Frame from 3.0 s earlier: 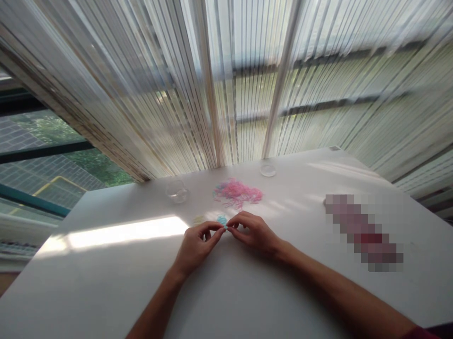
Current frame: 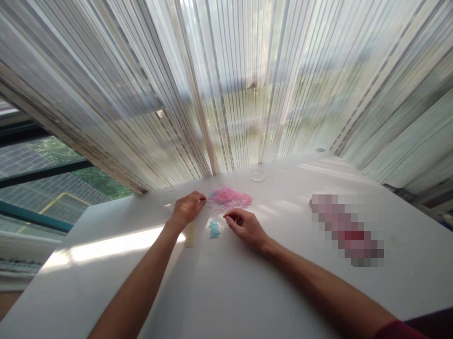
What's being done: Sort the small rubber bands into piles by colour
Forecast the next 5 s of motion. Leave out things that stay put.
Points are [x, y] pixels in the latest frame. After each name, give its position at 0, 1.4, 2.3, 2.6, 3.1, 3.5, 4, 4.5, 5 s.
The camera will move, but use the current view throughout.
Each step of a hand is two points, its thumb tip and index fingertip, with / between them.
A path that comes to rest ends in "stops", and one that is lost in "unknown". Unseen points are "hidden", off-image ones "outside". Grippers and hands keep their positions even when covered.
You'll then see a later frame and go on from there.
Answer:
small blue rubber band: [207, 200] [215, 234] [213, 237] [212, 237] hidden hidden hidden hidden hidden
left hand: [204, 201]/[205, 201] [209, 237]/[210, 235] [208, 239]/[211, 235] [207, 239]/[209, 234] [211, 241]/[213, 221] [214, 237]/[214, 221] [180, 221]/[183, 215] stops
right hand: [226, 219]/[223, 220] [222, 235]/[221, 235] [221, 239]/[217, 237] [221, 240]/[217, 241] [222, 237]/[218, 238] [223, 226]/[222, 227] [221, 231]/[217, 224] [215, 243]/[210, 225] [212, 237]/[207, 231]

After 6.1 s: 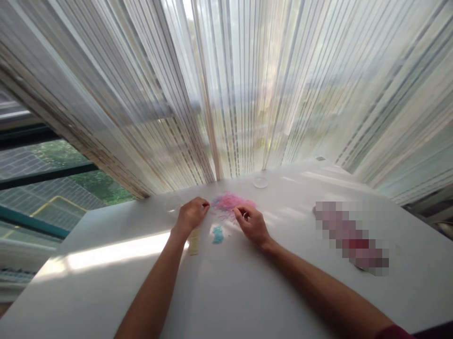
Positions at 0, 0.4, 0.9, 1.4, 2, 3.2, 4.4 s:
small blue rubber band: [210, 205] [213, 215] [215, 238] hidden hidden hidden hidden
small blue rubber band: hidden hidden hidden hidden [216, 199] [224, 213] [217, 215]
left hand: [208, 206]/[209, 207] [210, 219]/[211, 217] [212, 240]/[215, 240] [207, 204]/[208, 202] [214, 202]/[215, 200] [225, 212]/[224, 214] [216, 216]/[216, 216]

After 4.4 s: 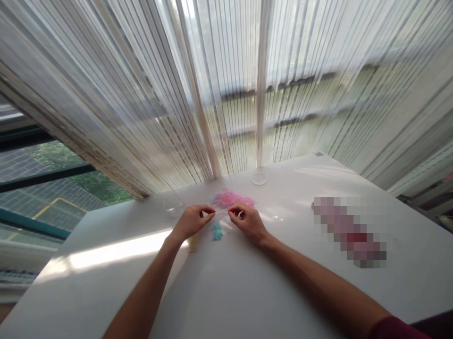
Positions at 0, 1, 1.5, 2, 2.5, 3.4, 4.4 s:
small blue rubber band: [215, 213] [220, 226] hidden hidden hidden hidden hidden
left hand: [214, 214]/[215, 214] [217, 228]/[222, 226] [221, 238]/[227, 235] [219, 240]/[225, 237] [219, 242]/[227, 238] [216, 243]/[224, 231] [204, 197]/[204, 199]

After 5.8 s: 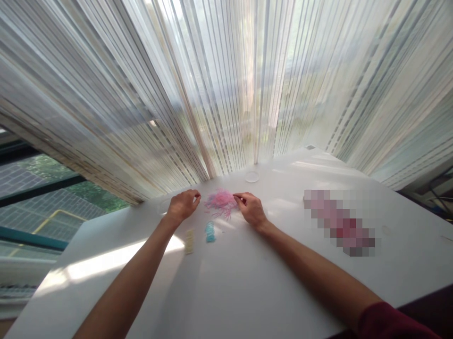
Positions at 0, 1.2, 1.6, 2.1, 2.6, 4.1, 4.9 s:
small blue rubber band: [201, 197] [209, 227] [211, 243] [209, 243] [211, 243] hidden hidden
left hand: [198, 198]/[199, 198] [202, 231]/[203, 231] [190, 244]/[192, 243] [201, 249]/[205, 247] [204, 250]/[209, 249] [197, 235]/[201, 230] [197, 237]/[204, 225]
right hand: [235, 198]/[231, 198] [216, 228]/[215, 231] [215, 243]/[212, 246] [218, 243]/[214, 243] [218, 246]/[213, 244] [220, 224]/[212, 222] [219, 225]/[210, 225]

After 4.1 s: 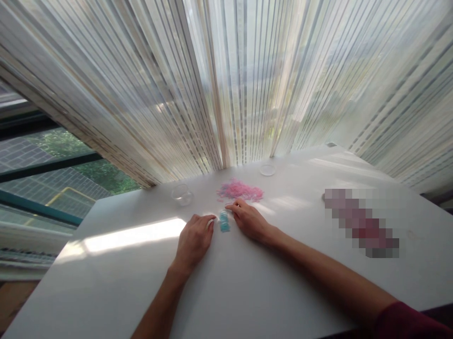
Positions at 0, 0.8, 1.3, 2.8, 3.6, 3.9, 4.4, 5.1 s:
small tangle of pink and blue rubber bands: hidden hidden hidden [224, 186] [241, 191] [245, 191] [246, 193] [245, 189]
left hand: [212, 223]/[216, 217] [212, 224]/[219, 213] [209, 222]/[216, 211] [221, 186]/[223, 187] [239, 192]/[238, 193] [246, 193]/[245, 195] [247, 195]/[246, 196] [241, 189]/[240, 188]
right hand: [234, 213]/[225, 211] [233, 214]/[223, 213] [233, 214]/[224, 211] [264, 183]/[258, 183] [247, 194]/[244, 185] [248, 193]/[245, 191] [249, 191]/[247, 190] [253, 187]/[249, 189]

